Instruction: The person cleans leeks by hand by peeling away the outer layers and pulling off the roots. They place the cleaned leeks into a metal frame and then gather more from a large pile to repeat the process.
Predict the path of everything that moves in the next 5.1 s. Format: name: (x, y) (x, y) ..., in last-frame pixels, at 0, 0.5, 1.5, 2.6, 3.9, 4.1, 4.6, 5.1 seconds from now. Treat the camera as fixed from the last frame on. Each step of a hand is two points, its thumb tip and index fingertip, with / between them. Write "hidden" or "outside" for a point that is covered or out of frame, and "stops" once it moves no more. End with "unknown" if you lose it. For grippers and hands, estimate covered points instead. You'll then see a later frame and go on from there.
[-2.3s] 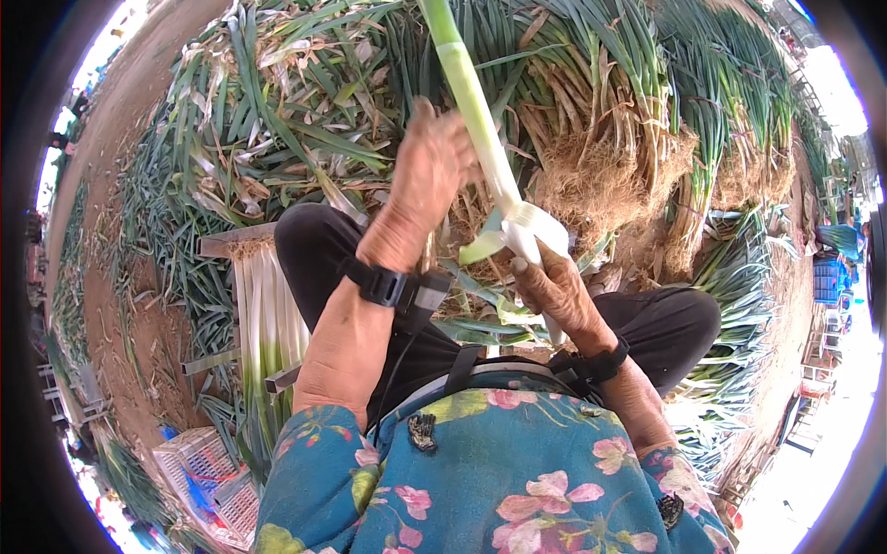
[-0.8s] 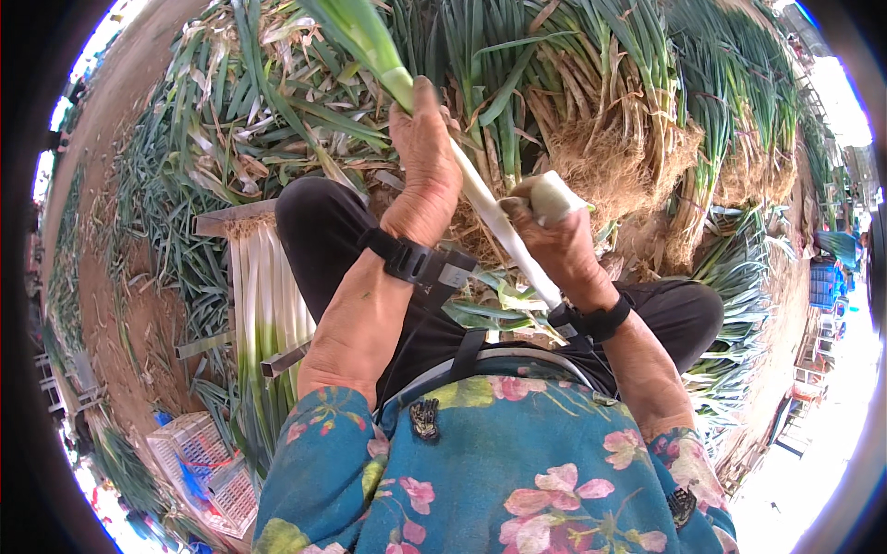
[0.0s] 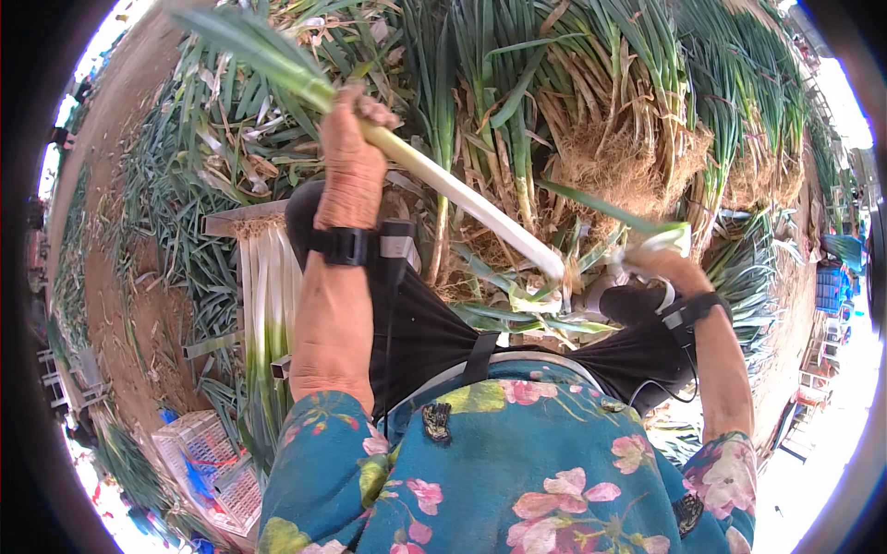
leek with thick white stalk: (395, 150) (500, 159) (475, 176) (736, 227) hidden hidden hidden hidden
left hand: (360, 82)/(355, 91) (503, 85)/(505, 89) (481, 90)/(470, 94) (743, 265)/(735, 237) (466, 123)/(464, 122) (444, 169)/(440, 171) (443, 219)/(430, 217) (546, 193)/(533, 193)
right hand: (631, 265)/(636, 253) (537, 207)/(526, 207) (599, 195)/(587, 197) (697, 340)/(672, 325) (718, 222)/(707, 208) (632, 216)/(626, 213) (613, 221)/(608, 219) (584, 225)/(581, 219)

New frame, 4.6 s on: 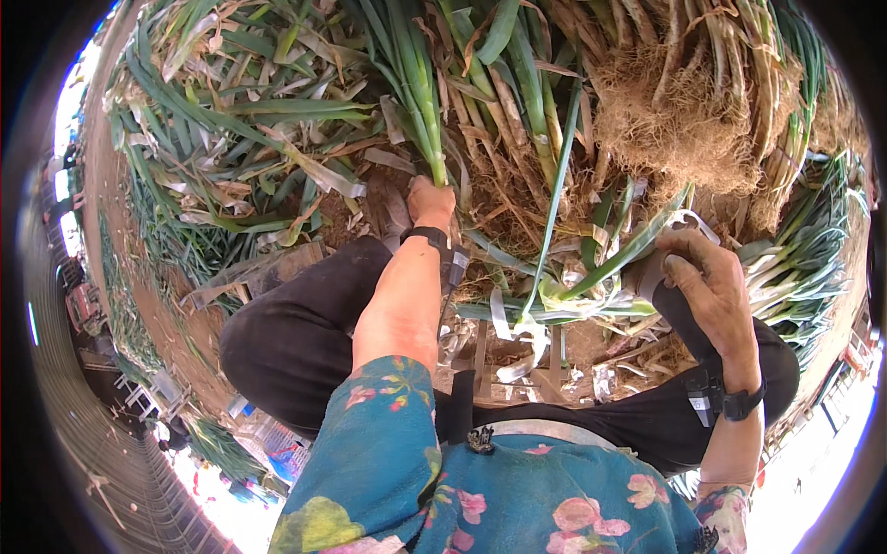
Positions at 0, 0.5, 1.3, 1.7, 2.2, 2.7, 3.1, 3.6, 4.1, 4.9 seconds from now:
leek with long green leaves: hidden (532, 149) (634, 200) (630, 222) (606, 240) (593, 255) (544, 250) (328, 206) (504, 206) (541, 259)
left hand: (449, 187)/(434, 185) (574, 178)/(557, 167) (619, 169)/(627, 144) (674, 221)/(655, 142) (642, 257)/(629, 195) (621, 271)/(620, 217) (539, 229)/(555, 186) (265, 178)/(297, 146) (491, 176)/(493, 127) (549, 240)/(541, 173)
right hand: (677, 263)/(669, 249) (631, 252)/(629, 227) (672, 323)/(635, 293) (653, 244)/(632, 225) (607, 255)/(596, 241) (606, 279)/(586, 256) (616, 299)/(597, 270) (638, 311)/(645, 298) (545, 290)/(543, 247) (570, 279)/(542, 236)

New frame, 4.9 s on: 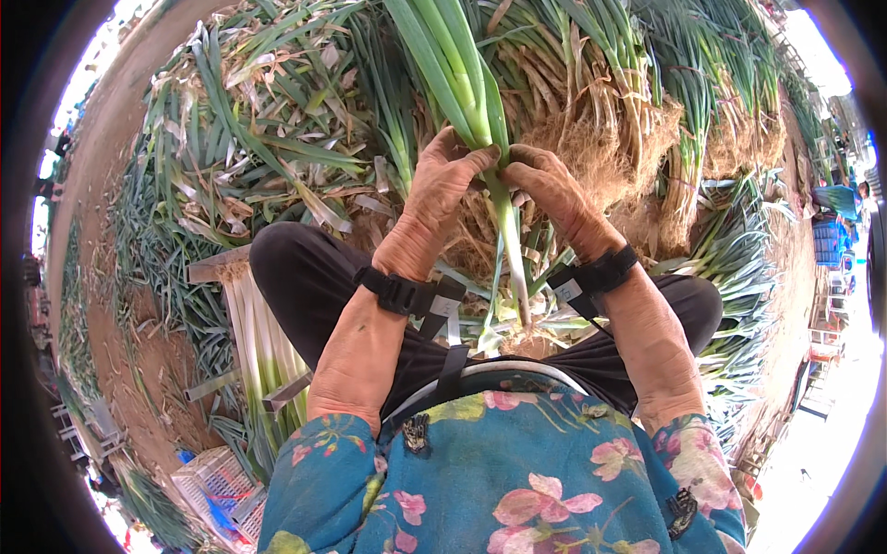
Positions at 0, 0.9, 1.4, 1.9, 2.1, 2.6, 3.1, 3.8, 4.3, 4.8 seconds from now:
leek with long green leaves: (492, 169) (484, 165) (427, 131) (467, 152) (473, 161) (472, 171) (475, 168) (393, 163) (381, 150) (418, 158)
left hand: (495, 150)/(490, 134) (479, 146)/(486, 134) (412, 114)/(419, 102) (474, 135)/(469, 131) (487, 149)/(476, 139) (486, 160)/(477, 147) (481, 165)/(481, 148) (327, 106)/(335, 111) (308, 99)/(317, 102) (328, 104)/(329, 107)
right hand: (505, 167)/(492, 166) (525, 178)/(495, 183) (544, 207)/(536, 212) (514, 202)/(507, 191) (508, 222)/(511, 207) (499, 234)/(502, 227) (518, 245)/(520, 234) (606, 221)/(601, 211) (644, 198)/(630, 186) (552, 236)/(507, 235)

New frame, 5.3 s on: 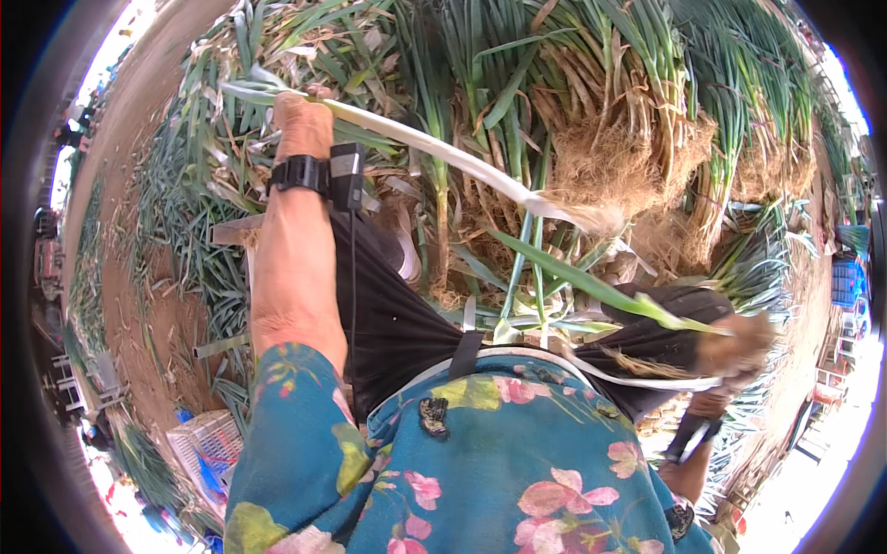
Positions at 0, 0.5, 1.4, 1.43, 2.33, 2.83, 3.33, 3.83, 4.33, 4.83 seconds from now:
leek with long green leaves: (388, 129) (422, 125) (445, 159) (445, 160) (446, 172) (453, 172) (444, 166) (423, 161) (436, 165) (363, 161)
left hand: (292, 91)/(297, 89) (353, 61)/(356, 68) (403, 89)/(411, 95) (403, 90)/(411, 97) (410, 89)/(394, 92) (411, 84)/(394, 88) (408, 89)/(393, 91) (349, 78)/(342, 86) (344, 82)/(340, 90) (282, 97)/(283, 100)
right hand: (760, 333)/(753, 315) (589, 215)/(589, 199) (504, 259)/(515, 248) (504, 259)/(515, 249) (544, 226)/(540, 222) (510, 244)/(509, 228) (514, 235)/(511, 231) (575, 215)/(570, 214) (652, 252)/(645, 246) (734, 288)/(728, 268)

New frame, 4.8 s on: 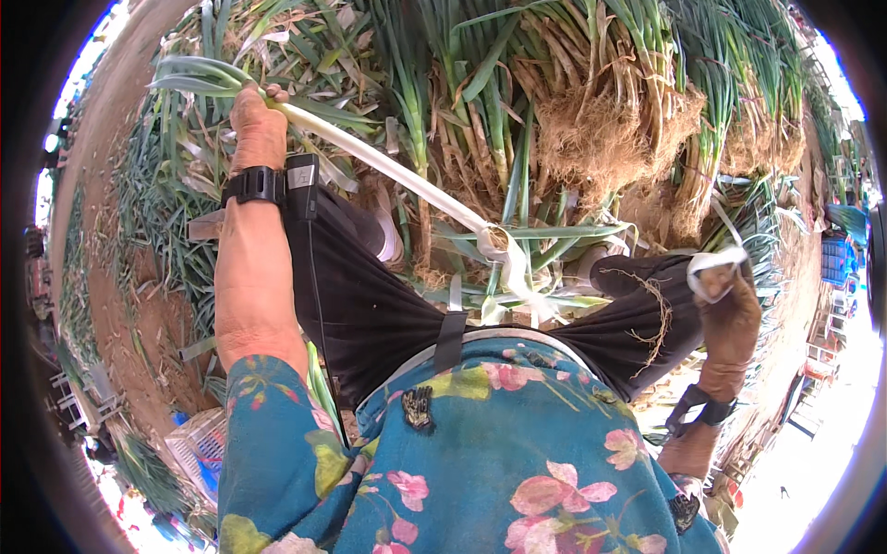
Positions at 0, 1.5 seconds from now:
leek with long green leaves: (340, 138) (336, 85)
left hand: (253, 79)/(254, 82) (242, 53)/(251, 55)
right hand: (736, 267)/(729, 246) (743, 302)/(728, 284)

